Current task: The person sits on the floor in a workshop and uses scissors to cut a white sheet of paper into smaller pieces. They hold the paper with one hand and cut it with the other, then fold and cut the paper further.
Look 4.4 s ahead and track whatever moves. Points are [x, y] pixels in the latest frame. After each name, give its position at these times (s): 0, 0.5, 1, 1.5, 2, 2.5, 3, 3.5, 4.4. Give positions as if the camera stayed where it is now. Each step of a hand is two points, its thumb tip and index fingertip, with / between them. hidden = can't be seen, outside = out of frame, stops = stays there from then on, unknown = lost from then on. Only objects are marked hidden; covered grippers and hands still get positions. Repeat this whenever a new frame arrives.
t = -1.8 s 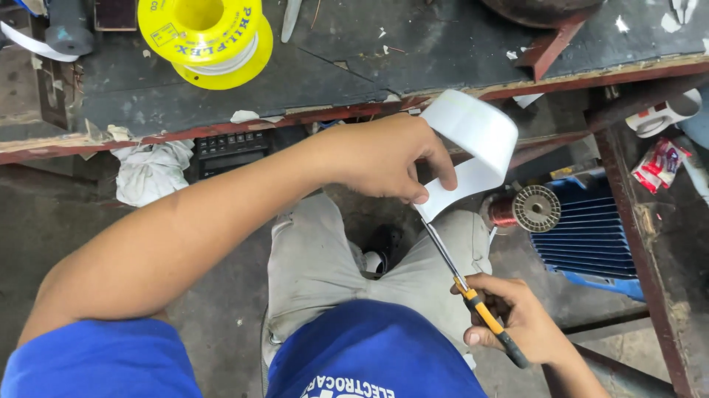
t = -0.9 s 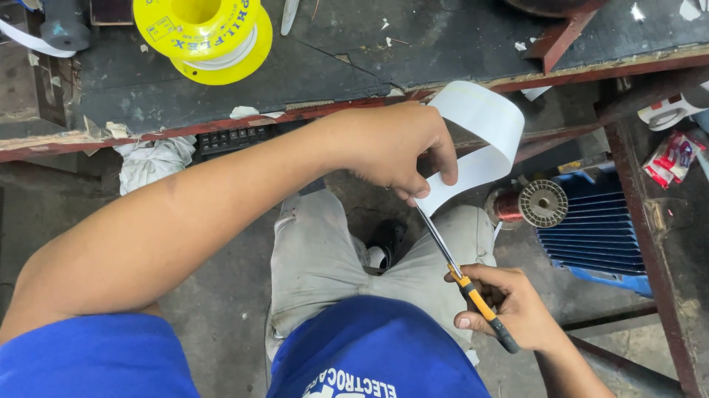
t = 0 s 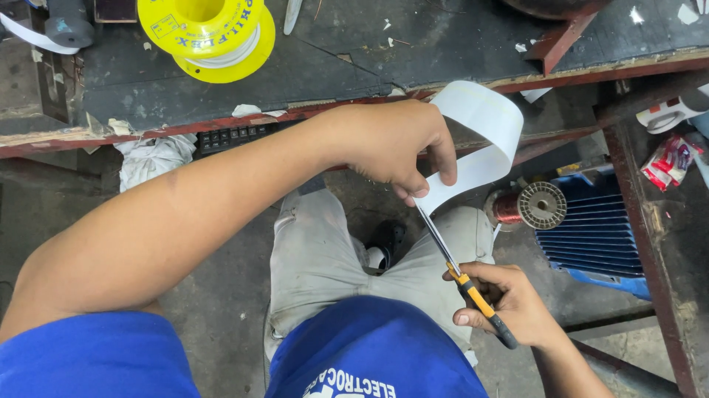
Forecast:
white paper strip: [496, 117] [494, 116] [495, 113] [493, 116] [492, 116] [485, 119] [485, 97] [372, 82] [454, 206]
orange and black scissors: [461, 279] [459, 276] [457, 275] [457, 274] [455, 275] [454, 273] [453, 282] [509, 239] [519, 189]
left hand: [422, 194]/[448, 189] [421, 192]/[447, 188] [422, 193]/[451, 187] [423, 198]/[451, 187] [424, 198]/[450, 189] [424, 199]/[449, 190] [423, 177]/[451, 177] [433, 159]/[428, 135] [473, 229]/[478, 200]
right hand: [452, 319]/[447, 282] [449, 316]/[445, 281] [445, 312]/[444, 285] [445, 312]/[442, 280] [439, 309]/[441, 283] [443, 308]/[442, 280] [446, 321]/[441, 283] [469, 280]/[478, 243] [473, 237]/[476, 197]

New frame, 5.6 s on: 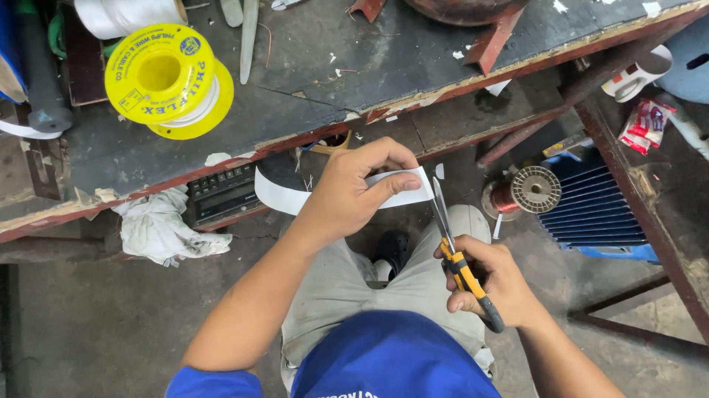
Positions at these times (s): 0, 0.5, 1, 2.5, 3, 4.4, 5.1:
white paper strip: [297, 200] [296, 202] [296, 200] [398, 194] [300, 212] stops
orange and black scissors: [451, 250] [452, 250] [450, 248] [463, 242] [451, 247] stops
left hand: [418, 179]/[414, 173] [419, 180]/[415, 174] [421, 174]/[419, 169] [411, 174]/[415, 172] [425, 182]/[425, 180] stops
right hand: [451, 309]/[439, 261] [443, 304]/[438, 260] [435, 296]/[438, 260] [454, 294]/[451, 259] [436, 294]/[438, 261] [433, 289]/[434, 260] [428, 284]/[432, 259]

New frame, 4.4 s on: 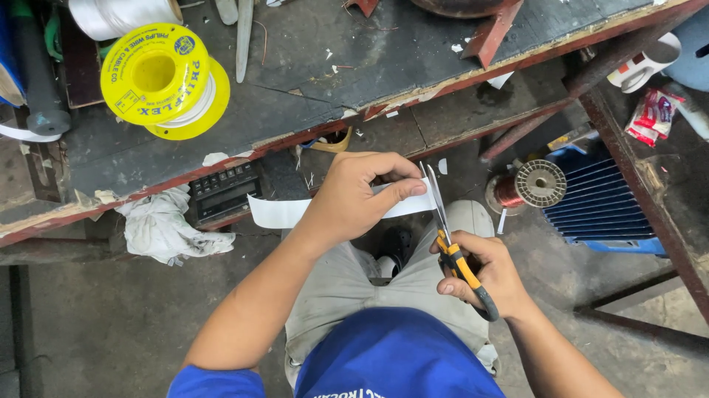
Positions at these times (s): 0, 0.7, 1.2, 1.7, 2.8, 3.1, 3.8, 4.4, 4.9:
white paper strip: [294, 213] [294, 212] [294, 209] [291, 212] [292, 211] [291, 208] [287, 209] [287, 207] [382, 185]
left hand: [426, 179]/[425, 179] [425, 177]/[425, 176] [426, 175]/[425, 175] [418, 178]/[420, 178] [422, 177]/[419, 177] [422, 175]/[419, 177] [420, 178]/[420, 178] [417, 176]/[417, 172] [414, 176]/[415, 148]

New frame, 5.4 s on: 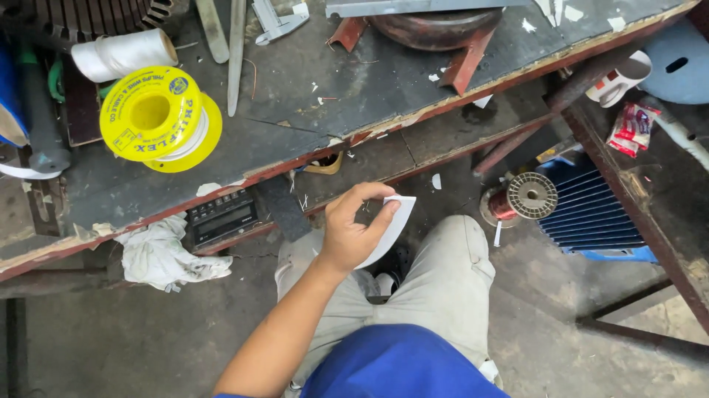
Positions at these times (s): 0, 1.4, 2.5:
white paper strip: [388, 230] [463, 242] [519, 117]
left hand: [396, 200]/[393, 191] [444, 202]/[440, 201] [503, 111]/[499, 115]
right hand: [632, 188]/[645, 145] [451, 198]/[446, 197] [493, 133]/[513, 89]

